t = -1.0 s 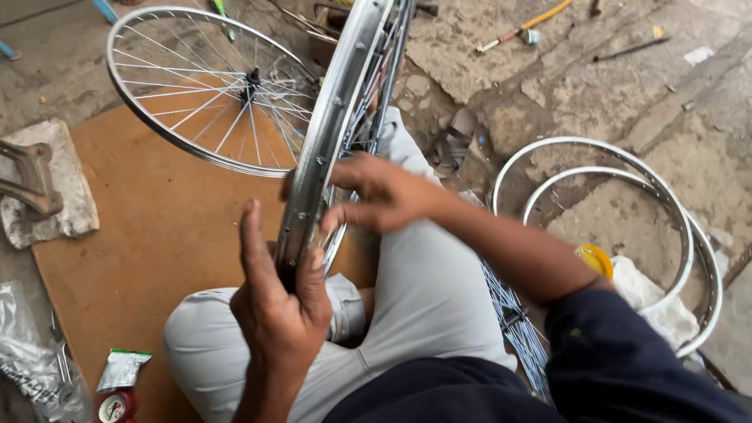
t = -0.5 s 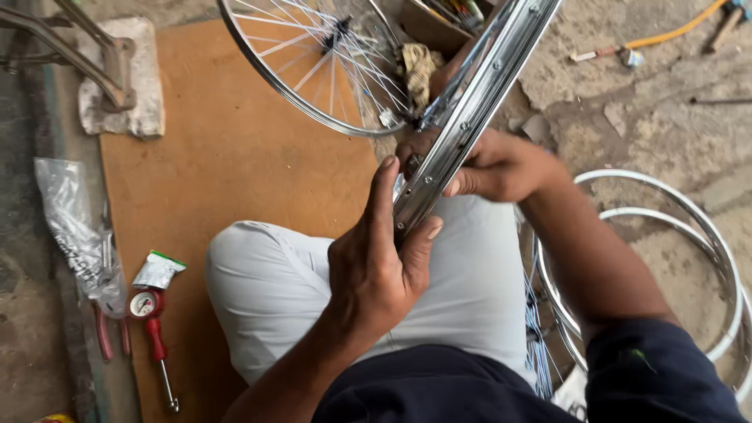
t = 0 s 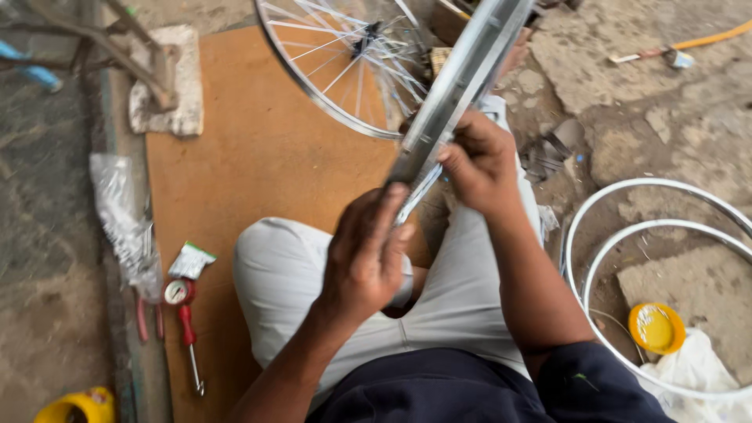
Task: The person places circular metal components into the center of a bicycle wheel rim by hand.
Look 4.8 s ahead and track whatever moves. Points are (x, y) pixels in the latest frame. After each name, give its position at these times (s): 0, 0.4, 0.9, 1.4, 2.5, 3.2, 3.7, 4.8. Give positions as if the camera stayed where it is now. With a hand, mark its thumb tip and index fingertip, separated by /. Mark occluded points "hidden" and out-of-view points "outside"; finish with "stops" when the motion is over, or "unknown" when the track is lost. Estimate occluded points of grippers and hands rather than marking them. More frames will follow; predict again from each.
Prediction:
silver spoked bicycle wheel: (452, 106) (451, 110) (451, 105) (448, 111) (457, 116) (472, 113) (435, 96) (416, 86)
small round metal spoke wrench: (433, 156) (442, 157) (404, 166) (397, 178) (410, 177) (409, 190) (364, 158) (359, 156)
left hand: (408, 222)/(389, 180) (392, 216)/(391, 173) (383, 205)/(376, 159) (388, 210)/(384, 165) (384, 217)/(381, 174) (395, 227)/(393, 185) (352, 206)/(343, 167) (352, 198)/(338, 161)
right hand: (433, 141)/(429, 117) (460, 156)/(457, 145) (418, 170)/(416, 146) (385, 185)/(381, 142) (389, 189)/(401, 147) (420, 208)/(398, 173) (370, 187)/(361, 159) (343, 158)/(358, 138)

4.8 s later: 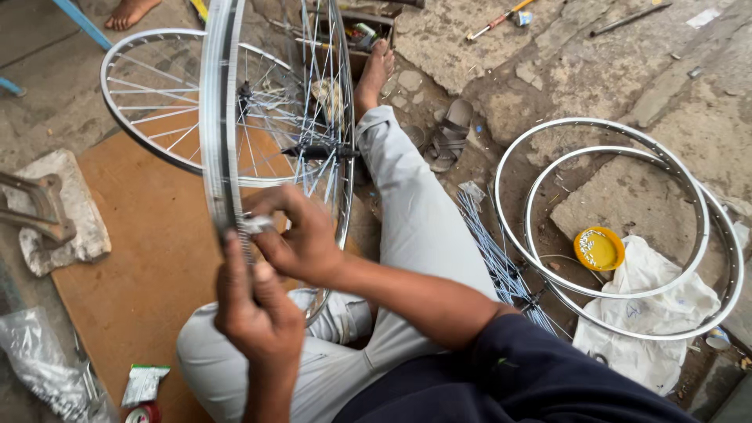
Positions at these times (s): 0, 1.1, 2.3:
silver spoked bicycle wheel: (280, 147) (310, 141) (302, 153)
small round metal spoke wrench: (257, 223) (281, 218) (267, 221)
left hand: (256, 264)/(230, 238) (275, 258)/(254, 226) (266, 267)/(246, 235)
right hand: (243, 231)/(250, 208) (263, 223)/(281, 205) (258, 238)/(265, 216)

